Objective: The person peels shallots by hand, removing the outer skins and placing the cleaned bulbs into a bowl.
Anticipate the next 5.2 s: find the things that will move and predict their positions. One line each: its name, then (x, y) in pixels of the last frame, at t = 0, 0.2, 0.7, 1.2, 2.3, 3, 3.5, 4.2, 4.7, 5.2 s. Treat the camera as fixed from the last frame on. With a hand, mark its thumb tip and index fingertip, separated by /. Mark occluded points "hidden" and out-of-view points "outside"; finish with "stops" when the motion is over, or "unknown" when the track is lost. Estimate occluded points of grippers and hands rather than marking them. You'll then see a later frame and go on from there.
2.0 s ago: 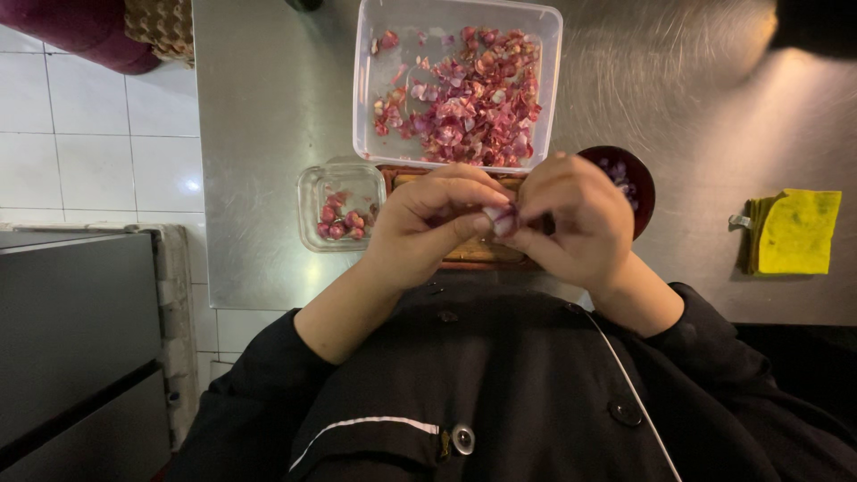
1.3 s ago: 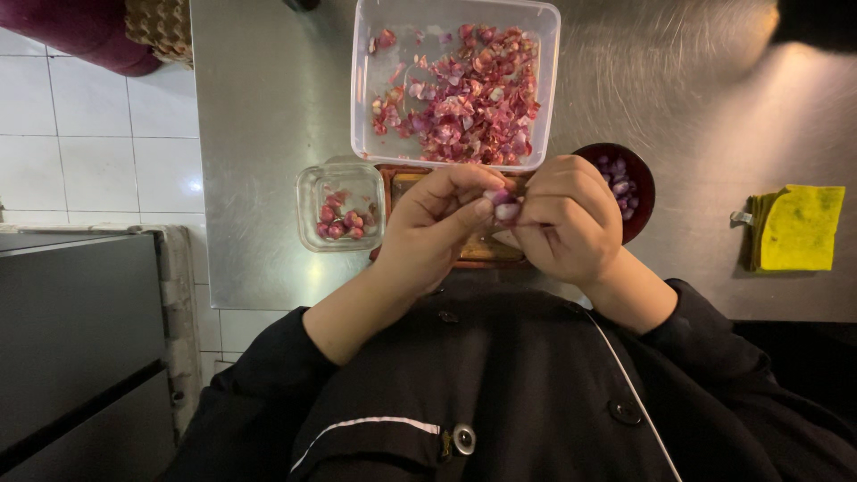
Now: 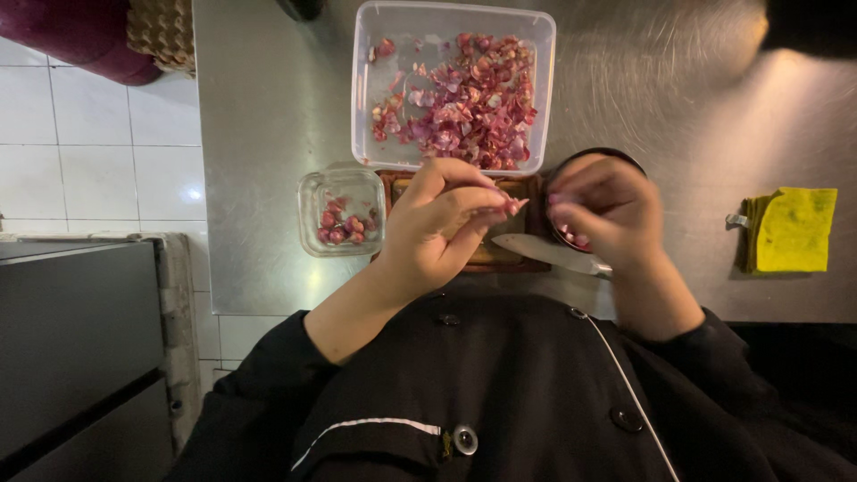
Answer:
small purple shallot: (501, 206) (494, 209) (490, 195) (478, 183) (460, 179) (471, 198) (484, 184) stops
left hand: (503, 212)/(503, 196) (499, 220)/(486, 175) (495, 211)/(500, 168) (475, 196)/(480, 176) (446, 178)/(445, 168) (462, 190)/(471, 192) (474, 199)/(484, 169) (470, 200)/(468, 168) (471, 207)/(483, 179) (471, 199)/(474, 173)
right hand: (561, 208)/(574, 194) (602, 209)/(617, 181) (507, 216)/(507, 198) (504, 202)/(512, 193) (504, 153)/(512, 107) (487, 213)/(489, 197) (501, 181)/(509, 172) (490, 197)/(492, 176) (496, 202)/(501, 192) (497, 199)/(504, 188)

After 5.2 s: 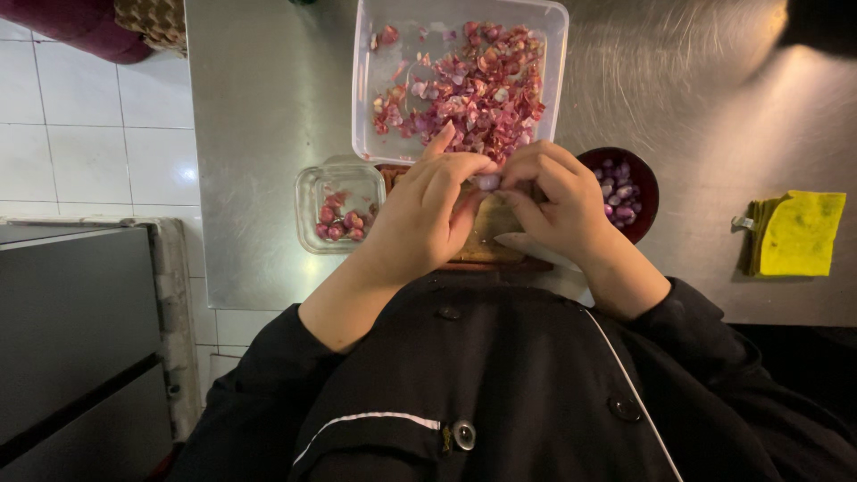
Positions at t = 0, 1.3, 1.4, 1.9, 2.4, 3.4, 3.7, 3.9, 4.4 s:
small purple shallot: (487, 181) (548, 198) hidden hidden hidden hidden hidden hidden hidden
small purple shallot: hidden (444, 171) (444, 171) (444, 171) (473, 205) (452, 133) (446, 124) (467, 138) (501, 118)
left hand: (478, 191)/(483, 164) (503, 203)/(482, 181) (485, 202)/(485, 169) (469, 201)/(471, 186) (462, 221)/(474, 204) (441, 142)/(448, 121) (442, 131)/(444, 104) (462, 144)/(463, 112) (466, 103)/(462, 75)
right hand: (504, 192)/(511, 181) (546, 204)/(544, 193) (584, 208)/(589, 188) (530, 223)/(531, 202) (474, 216)/(474, 201) (489, 193)/(489, 187) (495, 126)/(496, 95) (474, 158)/(466, 118) (497, 129)/(509, 100)

